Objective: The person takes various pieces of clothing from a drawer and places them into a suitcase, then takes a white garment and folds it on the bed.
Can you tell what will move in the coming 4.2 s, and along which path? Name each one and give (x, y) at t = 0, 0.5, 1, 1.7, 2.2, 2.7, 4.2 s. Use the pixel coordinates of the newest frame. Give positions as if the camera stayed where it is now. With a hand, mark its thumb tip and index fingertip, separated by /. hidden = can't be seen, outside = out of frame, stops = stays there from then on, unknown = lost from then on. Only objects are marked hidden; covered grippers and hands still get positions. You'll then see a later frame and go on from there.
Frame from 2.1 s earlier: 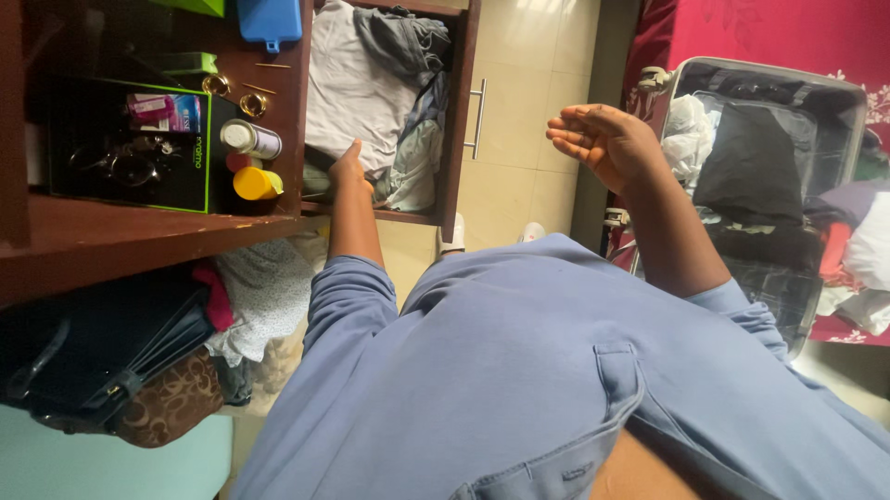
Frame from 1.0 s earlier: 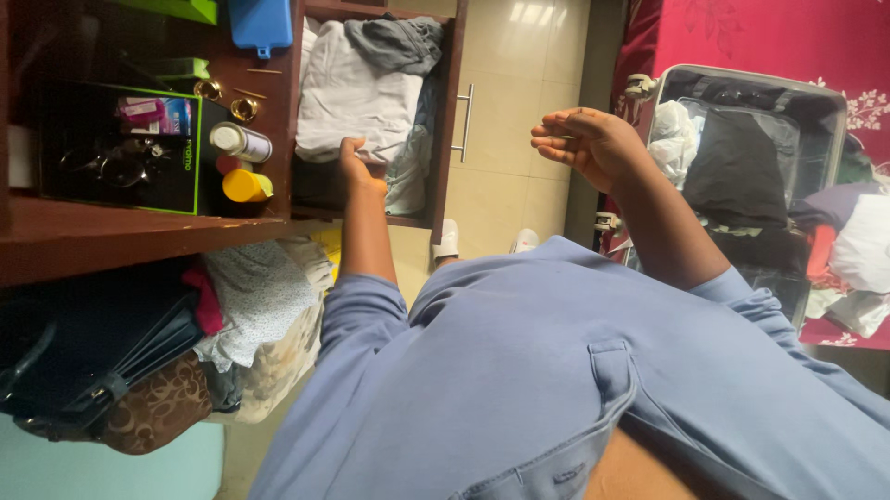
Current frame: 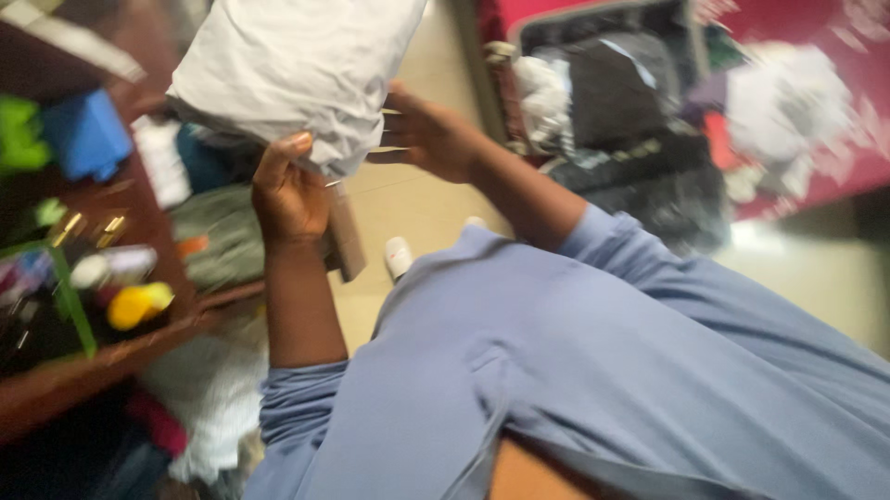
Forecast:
large folded white shirt: (299, 67) (517, 73) (634, 74) (622, 83) stops
left hand: (293, 142)/(297, 138) (438, 123)/(443, 120) (466, 118)/(470, 119) (503, 108)/(503, 109) (517, 115)/(523, 116) (473, 164)/(468, 177) (746, 316)/(745, 308)
right hand: (402, 85)/(360, 107) (530, 93)/(521, 87) (625, 92)/(622, 88) (612, 120)/(612, 115) (626, 146)/(616, 144) (671, 184)/(673, 200) outside

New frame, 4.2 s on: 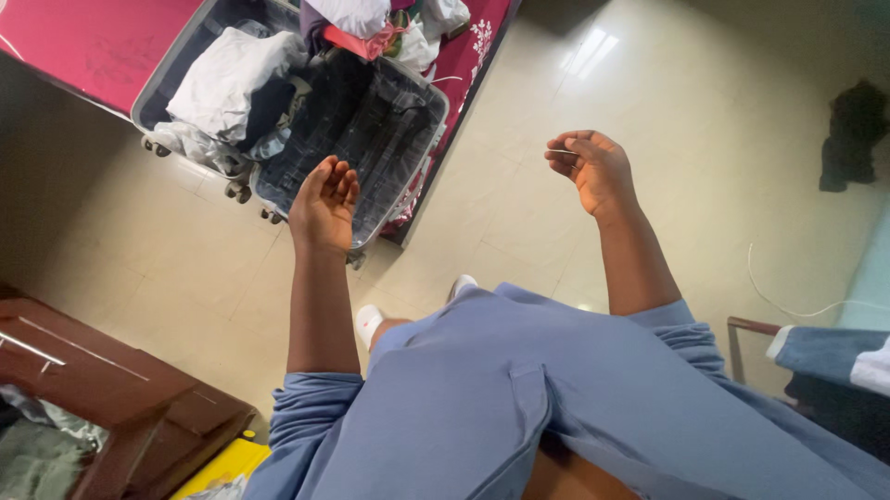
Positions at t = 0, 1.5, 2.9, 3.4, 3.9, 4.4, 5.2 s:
small white garment: (350, 14) (350, 14) (350, 14) (350, 14) outside outside outside
left hand: (322, 167)/(331, 159) outside (369, 10)/(366, 14) outside (362, 1)/(358, 6) (354, 1)/(351, 3) outside
right hand: (573, 141)/(565, 139) outside outside outside outside outside outside

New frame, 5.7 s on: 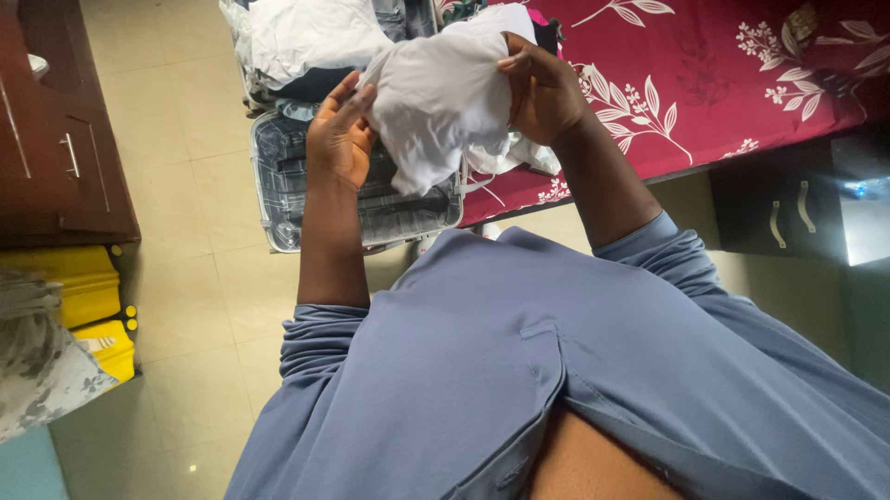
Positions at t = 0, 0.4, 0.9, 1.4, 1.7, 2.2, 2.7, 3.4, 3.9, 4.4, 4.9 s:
small white garment: (435, 101) (450, 63) (416, 74) (451, 45) (475, 73) (467, 96) (461, 89) (456, 94) (463, 86) (471, 76) (481, 69)
left hand: (367, 98)/(358, 78) (375, 82)/(406, 72) (401, 89)/(415, 66) (435, 68)/(464, 49) (405, 80)/(416, 73) (434, 104)/(436, 81) (416, 79)/(414, 58) (422, 85)/(402, 45) (419, 84)/(408, 60) (445, 78)/(430, 63) (530, 116)/(521, 82)
right hand: (510, 62)/(472, 43) (449, 95)/(431, 65) (464, 119)/(446, 120) (475, 63)/(454, 65) (496, 65)/(485, 48) (501, 93)/(479, 63) (519, 58)/outside (500, 68)/(496, 45) (508, 65)/(505, 46) (513, 22)/(518, 2) (508, 38)/(487, 58)

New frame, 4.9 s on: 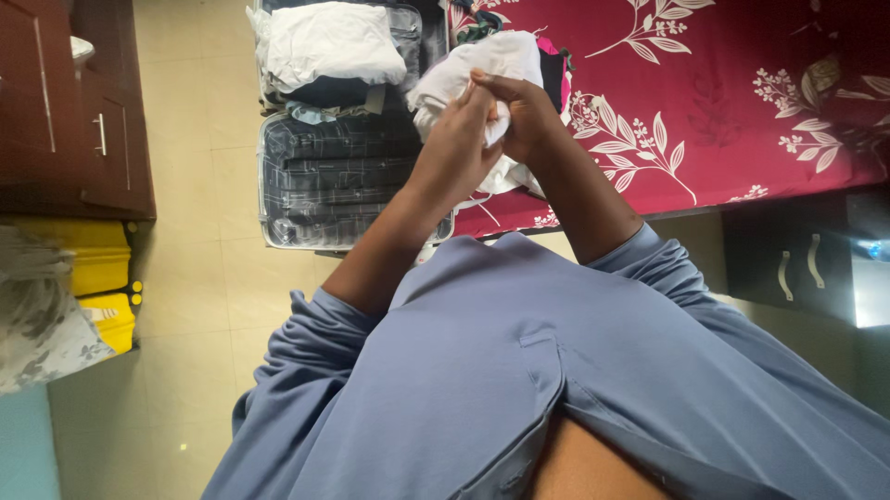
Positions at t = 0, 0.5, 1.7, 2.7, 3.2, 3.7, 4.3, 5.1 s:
small white garment: (452, 94) (489, 95) (456, 105) (481, 82) (447, 100) (454, 134) (439, 146) (320, 181)
left hand: (498, 143)/(489, 110) (419, 86)/(414, 68) (405, 84)/(374, 42) (501, 115)/(457, 47) (444, 98)/(449, 76) (404, 121)/(425, 98) (426, 174)/(427, 164) (227, 250)/(244, 239)
right hand: (485, 67)/(466, 83) (510, 74)/(491, 70) (480, 79)/(456, 79) (524, 54)/(478, 51) (491, 83)/(450, 71) (486, 97)/(483, 111) (464, 129)/(448, 127) (334, 169)/(328, 163)

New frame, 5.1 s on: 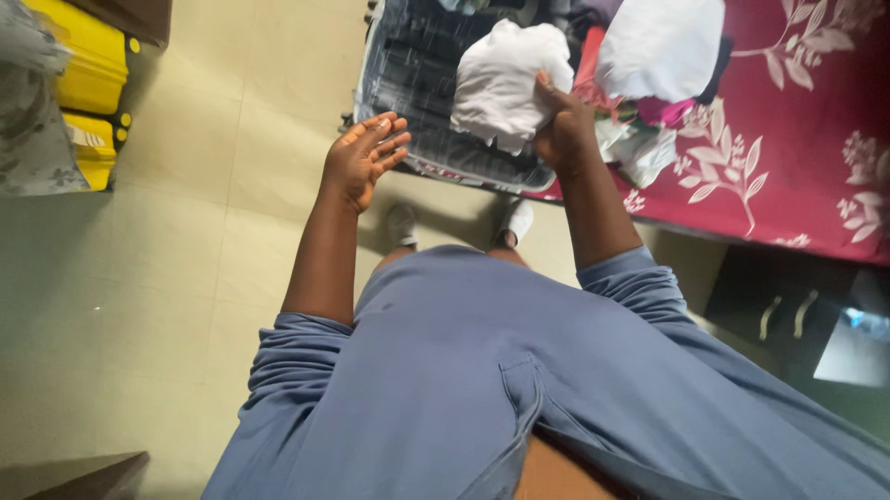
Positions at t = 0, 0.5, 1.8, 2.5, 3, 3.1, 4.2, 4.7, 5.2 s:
small white garment: (510, 83) (508, 104) (469, 127) (465, 120) (457, 131) (459, 131) (415, 50) (417, 47) (423, 45)
left hand: (384, 125)/(394, 118) (376, 123)/(387, 121) (401, 66)/(394, 29) (403, 103)/(392, 70) (401, 87)/(408, 68) (402, 71)/(406, 61) (370, 43)/(369, 9) stops
right hand: (542, 76)/(526, 66) (533, 101)/(524, 91) (489, 132)/(484, 126) (482, 126)/(477, 122) (475, 136)/(468, 134) (477, 138)/(472, 135) (434, 53)/(433, 49) (441, 56)/(456, 40) (392, 50)/(405, 18)

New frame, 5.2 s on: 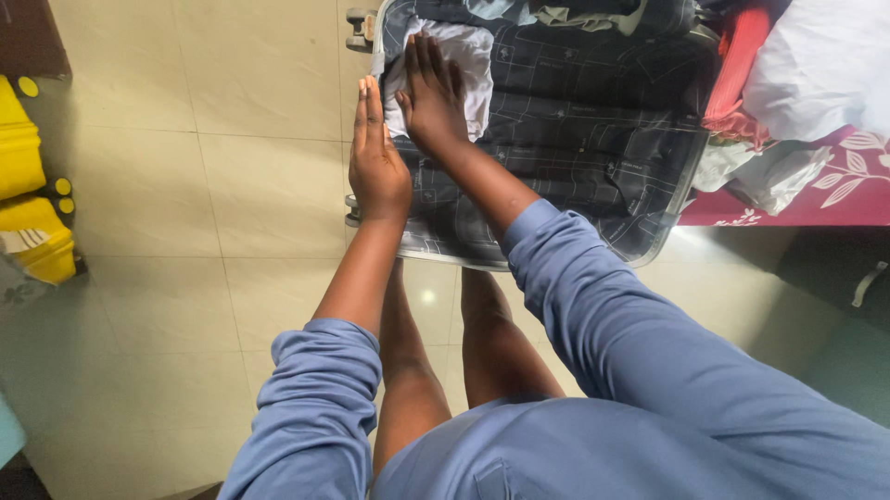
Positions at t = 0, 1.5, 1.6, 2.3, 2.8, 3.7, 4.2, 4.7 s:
small white garment: (448, 79) (468, 102) stops
smooth white garment: (823, 67) (823, 67) (823, 67) (823, 67) (823, 67) (876, 20) outside outside
left hand: (381, 129)/(371, 80) (470, 223)/(465, 169) (475, 237)/(472, 186) (682, 382)/(684, 314) outside outside outside outside
right hand: (400, 92)/(414, 37) (566, 226)/(608, 177) (583, 235)/(627, 190) (818, 349)/(833, 342) outside outside outside outside

